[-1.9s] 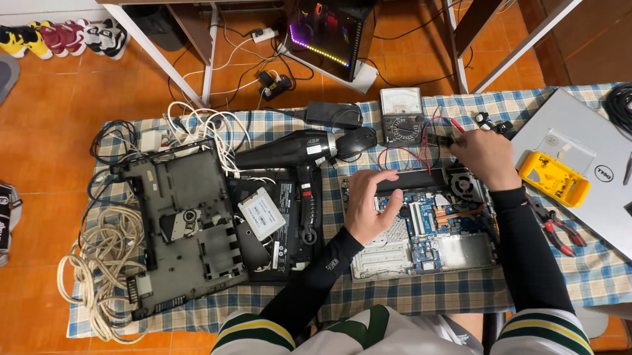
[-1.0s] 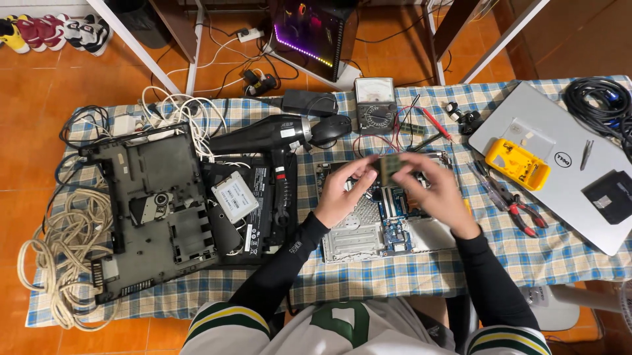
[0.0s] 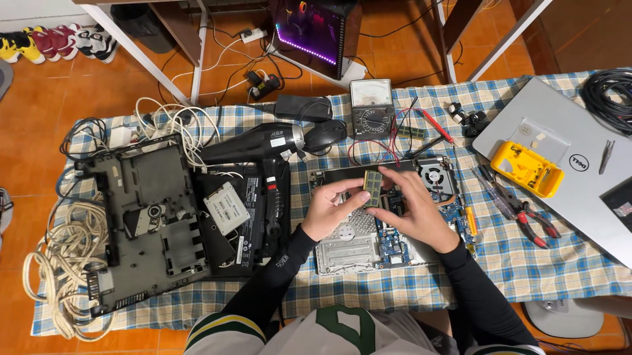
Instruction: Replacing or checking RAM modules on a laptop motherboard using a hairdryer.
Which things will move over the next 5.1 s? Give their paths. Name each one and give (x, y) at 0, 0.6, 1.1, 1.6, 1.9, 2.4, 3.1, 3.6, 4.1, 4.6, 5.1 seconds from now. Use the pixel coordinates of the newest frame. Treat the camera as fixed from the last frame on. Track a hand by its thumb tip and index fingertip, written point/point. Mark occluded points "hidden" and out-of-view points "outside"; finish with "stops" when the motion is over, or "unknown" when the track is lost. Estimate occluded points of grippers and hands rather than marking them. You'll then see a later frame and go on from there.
green RAM module with white label: (372, 188) (372, 189) (366, 186) (366, 190) (365, 188) (367, 196) (363, 191) (368, 196) (367, 199) stops
left hand: (364, 198)/(366, 181) (371, 218)/(366, 166) (366, 213)/(360, 167) (364, 215)/(360, 171) (364, 212)/(359, 164) (363, 220)/(363, 177) (360, 201)/(359, 199) (360, 209)/(357, 210) (358, 211)/(354, 212) (366, 228)/(365, 176) (365, 230)/(364, 181)
right hand: (370, 216)/(381, 167) (371, 213)/(382, 168) (368, 211)/(378, 163) (371, 214)/(377, 169) (368, 215)/(375, 170) (369, 221)/(378, 176) (374, 202)/(381, 194) (369, 223)/(378, 175) (367, 227)/(376, 176) (372, 226)/(383, 178) (372, 229)/(378, 180)

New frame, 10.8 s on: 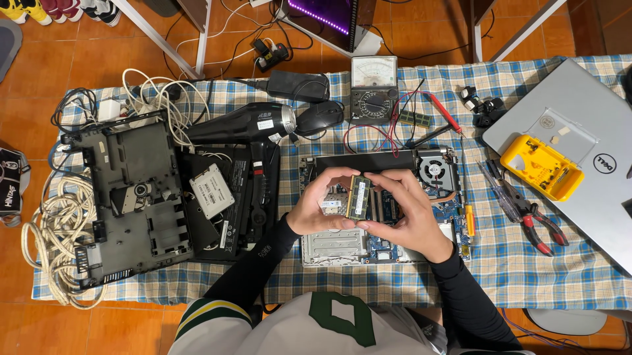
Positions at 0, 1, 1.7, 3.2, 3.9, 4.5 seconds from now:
green RAM module with white label: (358, 198) (358, 199) (358, 198) (362, 186) stops
left hand: (353, 229)/(356, 173) (352, 229)/(356, 173) (352, 229)/(356, 172) (350, 209)/(357, 182) (352, 210)/(357, 189) (352, 210)/(353, 188)
right hand: (360, 227)/(370, 176) (359, 227)/(369, 177) (359, 228)/(369, 176) (362, 212)/(376, 167) stops

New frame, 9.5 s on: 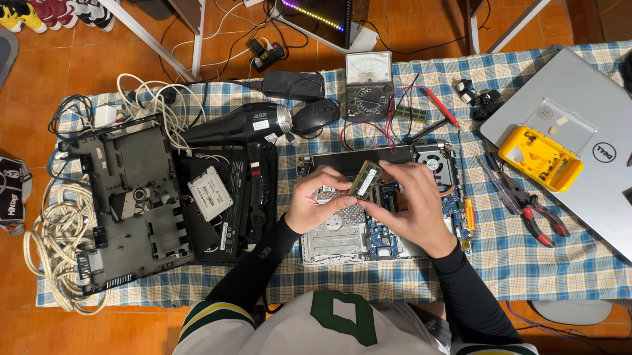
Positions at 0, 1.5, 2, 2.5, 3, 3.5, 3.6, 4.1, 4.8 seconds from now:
green RAM module with white label: (365, 180) (453, 203) (453, 199) (459, 205) (443, 199) (435, 199) (427, 198) (425, 191) (435, 185)
left hand: (352, 203)/(348, 188) (344, 175)/(353, 172) (336, 166)/(347, 167) (339, 166)/(350, 168) (349, 176)/(350, 165) (404, 228)/(408, 168) (409, 232)/(412, 165) (380, 249)/(363, 210) (324, 262)/(308, 239)
right hand: (365, 203)/(384, 161) (444, 217)/(472, 198) (442, 215)/(472, 196) (446, 222)/(477, 200) (432, 216)/(465, 192) (436, 220)/(453, 179) (429, 222)/(441, 178) (427, 215)/(437, 172) (435, 203)/(451, 165)

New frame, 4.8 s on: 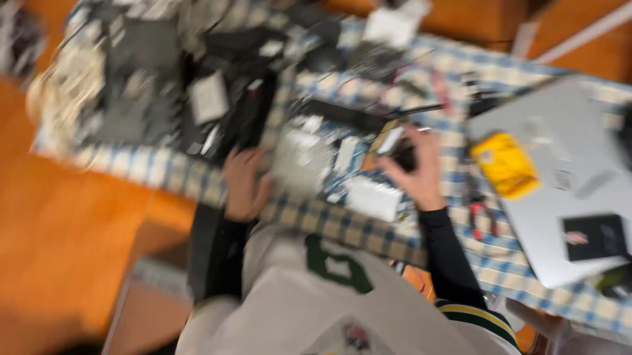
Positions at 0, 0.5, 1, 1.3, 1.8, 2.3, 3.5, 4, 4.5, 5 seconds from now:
green RAM module with white label: (389, 141) (390, 127) (326, 143) (326, 147) (325, 152) (325, 152) (329, 159) stops
left hand: (269, 173)/(262, 149) (289, 170)/(283, 143) (317, 171)/(327, 119) (318, 171)/(329, 128) (319, 171)/(326, 132) (320, 170)/(329, 133) (322, 177)/(328, 138) stops
right hand: (384, 159)/(408, 127) (384, 145)/(405, 117) (329, 163)/(340, 126) (326, 166)/(337, 128) (324, 173)/(336, 136) (324, 171)/(335, 135) (327, 178)/(339, 142) stops

